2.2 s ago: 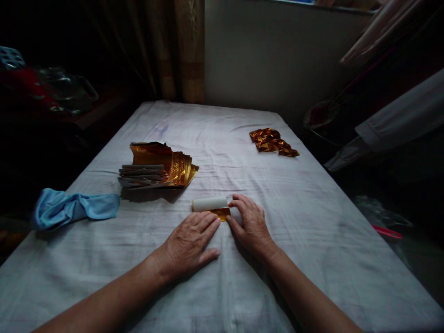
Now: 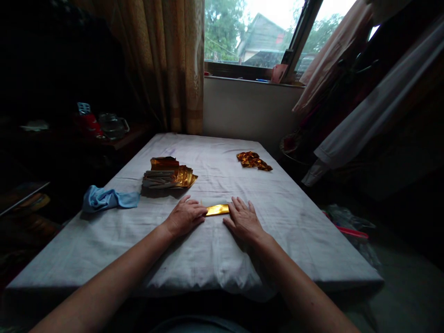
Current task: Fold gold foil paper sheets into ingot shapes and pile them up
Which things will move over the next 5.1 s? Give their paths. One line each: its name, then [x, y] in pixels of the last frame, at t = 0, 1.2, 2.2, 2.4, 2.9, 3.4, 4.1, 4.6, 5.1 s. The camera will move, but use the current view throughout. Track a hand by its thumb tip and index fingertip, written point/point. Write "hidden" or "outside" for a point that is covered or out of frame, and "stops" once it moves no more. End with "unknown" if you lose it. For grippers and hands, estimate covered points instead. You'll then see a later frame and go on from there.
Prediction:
gold foil paper sheet: [217, 210] [215, 203] [213, 201] [213, 200] [212, 200] [212, 201] [212, 201] [214, 199] [216, 202]
left hand: [204, 217]/[206, 215] [205, 210]/[206, 212] [206, 206]/[204, 210] [206, 205]/[204, 210] [206, 206]/[204, 210] [205, 208]/[203, 210] [204, 209]/[203, 208] [208, 212]/[214, 209] [207, 217]/[211, 210]
right hand: [225, 218]/[226, 204] [210, 218]/[208, 211] [213, 206]/[215, 211] [213, 207]/[215, 211] [213, 207]/[215, 211] [213, 207]/[215, 210] [215, 209]/[216, 209] [216, 208]/[217, 209] [220, 206]/[219, 209]

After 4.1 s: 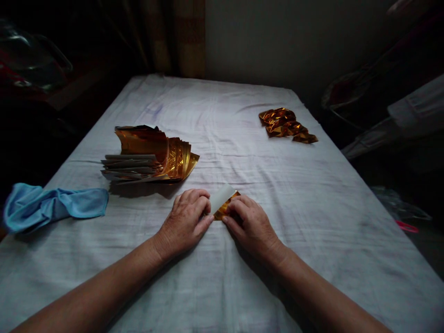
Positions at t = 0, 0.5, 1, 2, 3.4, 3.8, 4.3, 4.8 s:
left hand: [209, 216]/[208, 216] [217, 230]/[227, 221] [216, 237]/[221, 219] [218, 213]/[215, 206] [221, 236]/[225, 212] stops
right hand: [226, 216]/[228, 217] [229, 215]/[230, 219] [235, 214]/[235, 221] [242, 216]/[232, 206] [234, 210]/[233, 213] stops

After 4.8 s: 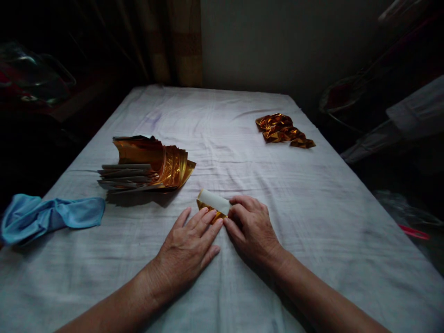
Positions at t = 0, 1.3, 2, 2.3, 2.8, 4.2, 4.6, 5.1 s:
gold foil paper sheet: [214, 205] [212, 204] [215, 206] [215, 208] [217, 207] [219, 216] stops
left hand: [220, 245]/[223, 222] [218, 243]/[221, 223] [213, 244]/[219, 225] [209, 231]/[213, 228] [213, 223]/[215, 221] [209, 249]/[217, 236] [210, 251]/[218, 238] [211, 253]/[219, 238]
right hand: [227, 217]/[229, 219] [224, 214]/[226, 215] [234, 213]/[229, 212] [243, 219]/[230, 209] [239, 221]/[225, 207] [226, 227]/[226, 231] [223, 223]/[225, 227] [221, 221]/[224, 225]

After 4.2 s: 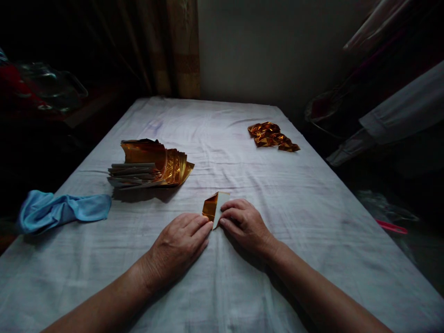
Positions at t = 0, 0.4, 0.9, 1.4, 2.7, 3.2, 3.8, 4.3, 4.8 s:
gold foil paper sheet: [215, 209] [215, 208] [214, 208] [214, 207] [216, 208] [215, 205] [215, 202] [217, 201] [220, 195]
left hand: [206, 236]/[213, 226] [207, 238]/[215, 228] [208, 240]/[215, 228] [210, 239]/[217, 229] [209, 238]/[215, 232] [202, 223]/[203, 223] [210, 210]/[210, 207] [216, 217]/[207, 210] [204, 198]/[211, 197]
right hand: [222, 218]/[221, 223] [219, 216]/[220, 220] [218, 215]/[220, 218] [218, 216]/[220, 217] [236, 200]/[228, 197] [238, 204]/[227, 198] [227, 207]/[223, 201] [237, 213]/[224, 193] [242, 206]/[228, 192]

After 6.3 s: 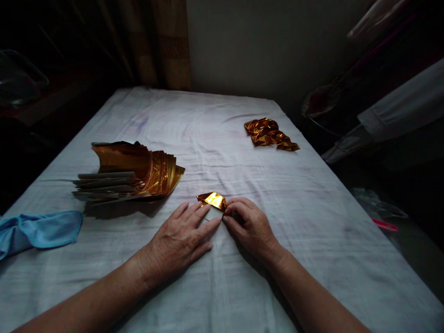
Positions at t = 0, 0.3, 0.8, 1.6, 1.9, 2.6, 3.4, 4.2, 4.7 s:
left hand: [212, 243]/[219, 221] [214, 243]/[222, 222] [214, 242]/[219, 219] [214, 242]/[219, 221] [214, 242]/[219, 221] [214, 243]/[220, 220] [209, 243]/[217, 226] [207, 241]/[212, 230] [197, 215]/[202, 192]
right hand: [227, 215]/[225, 217] [227, 214]/[223, 215] [230, 219]/[220, 215] [229, 227]/[220, 220] [230, 228]/[220, 221] [232, 227]/[224, 221] [225, 233]/[219, 222] [229, 223]/[221, 214] [226, 224]/[222, 215]

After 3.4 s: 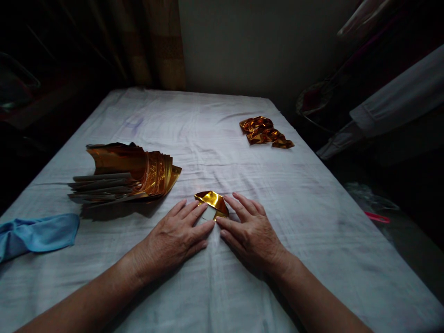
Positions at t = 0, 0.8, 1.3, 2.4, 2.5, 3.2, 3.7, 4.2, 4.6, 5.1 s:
gold foil paper sheet: [212, 205] [210, 205] [210, 206] [211, 211] [210, 211] [202, 211] [202, 209] [201, 210] [202, 212] [200, 207]
left hand: [207, 240]/[214, 224] [205, 238]/[210, 227] [194, 214]/[199, 190] [201, 221]/[201, 214] [199, 218]/[200, 214] [191, 216]/[193, 216] [196, 216]/[196, 214] [198, 222]/[190, 221] [192, 218]/[191, 222] [185, 217]/[185, 218]
right hand: [222, 230]/[217, 220] [226, 220]/[218, 211] [223, 222]/[219, 213] [222, 225]/[216, 215] [222, 224]/[215, 213] [215, 219]/[206, 214] [212, 220]/[207, 212] [210, 219]/[209, 218] [211, 225]/[204, 213] [215, 210]/[212, 211]

